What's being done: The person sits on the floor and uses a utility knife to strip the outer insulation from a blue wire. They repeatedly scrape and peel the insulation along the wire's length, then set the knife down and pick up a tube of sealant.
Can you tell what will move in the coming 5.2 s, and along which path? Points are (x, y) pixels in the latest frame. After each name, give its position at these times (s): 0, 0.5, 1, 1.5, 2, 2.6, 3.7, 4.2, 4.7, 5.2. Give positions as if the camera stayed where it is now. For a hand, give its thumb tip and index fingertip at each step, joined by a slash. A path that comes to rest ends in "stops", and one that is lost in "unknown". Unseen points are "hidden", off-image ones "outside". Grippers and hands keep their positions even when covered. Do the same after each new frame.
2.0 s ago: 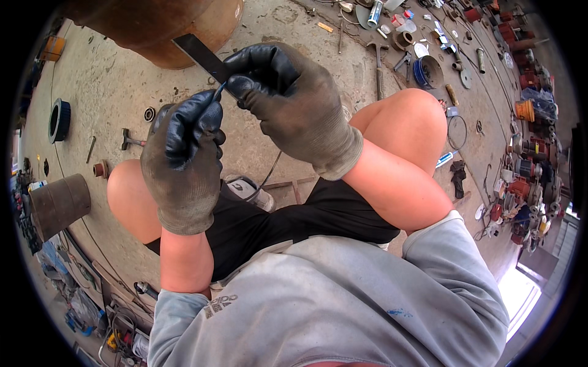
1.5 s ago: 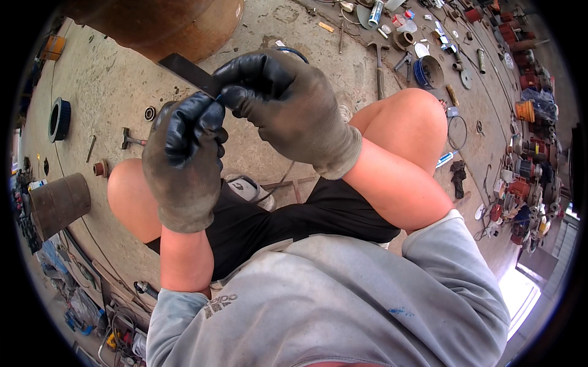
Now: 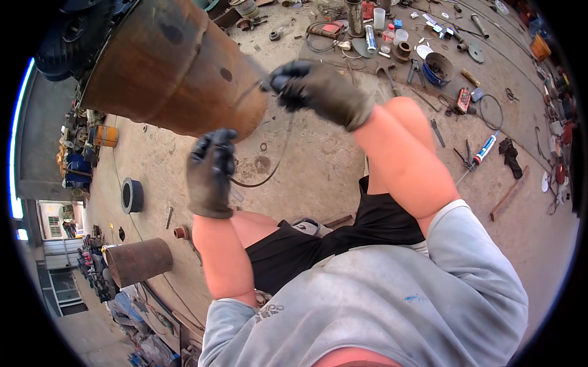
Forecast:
thin black rubber ring: (253, 133) (163, 133) (129, 169) (225, 119) (275, 112) (317, 108) (191, 178) (266, 180) (275, 220) (328, 202)
flat utility knife blade: (257, 71) (411, 167) hidden hidden hidden (412, 226) stops
caulking gun with sealant tube: (483, 151) (483, 151) (483, 151) (483, 151) (483, 151) (483, 151) (483, 151) (483, 151) (484, 153) (499, 156)
left hand: (217, 134)/(228, 130) (75, 166)/(85, 166) (61, 200)/(68, 203) (153, 145)/(162, 136) (245, 135)/(251, 134) (287, 118)/(293, 123) (166, 206)/(170, 213) (252, 201)/(254, 213) (262, 226)/(255, 235) (314, 212)/(297, 221)
right hand: (282, 75)/(274, 84) (414, 171)/(413, 171) (432, 142)/(429, 141) (260, 91)/(265, 96) (295, 85)/(299, 88) (299, 105)/(327, 82) (464, 222)/(462, 234) (477, 190)/(482, 192) (474, 160)/(479, 170) (491, 183)/(496, 179)

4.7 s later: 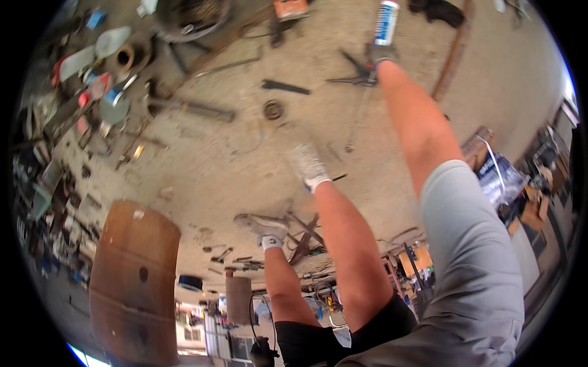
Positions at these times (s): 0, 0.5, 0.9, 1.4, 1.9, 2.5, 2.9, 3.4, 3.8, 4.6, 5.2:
thin black rubber ring: (262, 319) (269, 300) (246, 247) (267, 216) (266, 232) (286, 341) (287, 357) (264, 359) hidden hidden (139, 327)
caulking gun with sealant tube: (383, 35) (415, 107) (203, 321) (222, 298) (220, 302) outside outside outside outside outside (144, 359)
clear plastic bottle with red cap and label: (95, 89) (95, 89) (95, 89) (95, 89) (128, 94) (351, 257) outside outside outside (166, 361) (154, 355)
left hand: (264, 338)/(266, 335) (270, 331)/(269, 328) (234, 305)/(227, 281) (241, 279)/(249, 268) (232, 282)/(235, 274) outside/(240, 361) outside outside outside (168, 360)/(164, 358) (149, 350)/(142, 347)
right hand: (372, 43)/(388, 46) (412, 128)/(421, 106) (268, 305)/(242, 267) (96, 76)/(71, 72) (125, 93)/(120, 73) (370, 288)/(397, 261) outside outside outside outside/(162, 366) (148, 360)/(140, 357)

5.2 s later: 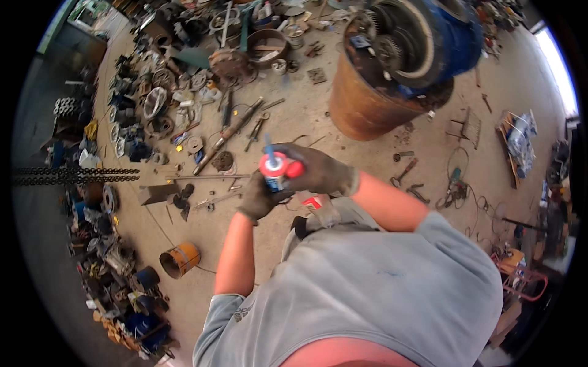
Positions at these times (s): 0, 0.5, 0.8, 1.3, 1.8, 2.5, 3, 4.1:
thin black rubber ring: (299, 156) (279, 157) (257, 163) (225, 196) (222, 204) stops
caulking gun with sealant tube: (275, 172) (277, 167) (253, 176) (252, 211) (243, 249) (245, 270) (275, 264) (235, 231)
clear plastic bottle with red cap and label: (311, 199) (290, 176) (262, 191) (242, 234) (235, 271) (237, 283) (260, 285) (299, 285)
left hand: (293, 193)/(281, 169) (282, 183)/(275, 165) (245, 187)/(242, 173) (215, 203)/(217, 198) (197, 214)/(197, 209) (246, 267)/(255, 265) (274, 269)/(281, 263) (242, 233)/(238, 223)
right hand: (284, 190)/(271, 154) (270, 173)/(271, 149) (254, 187)/(259, 165) (250, 222)/(261, 211) (234, 257)/(248, 254) (238, 278)/(253, 278) (278, 285)/(285, 285) (316, 282)/(323, 280)

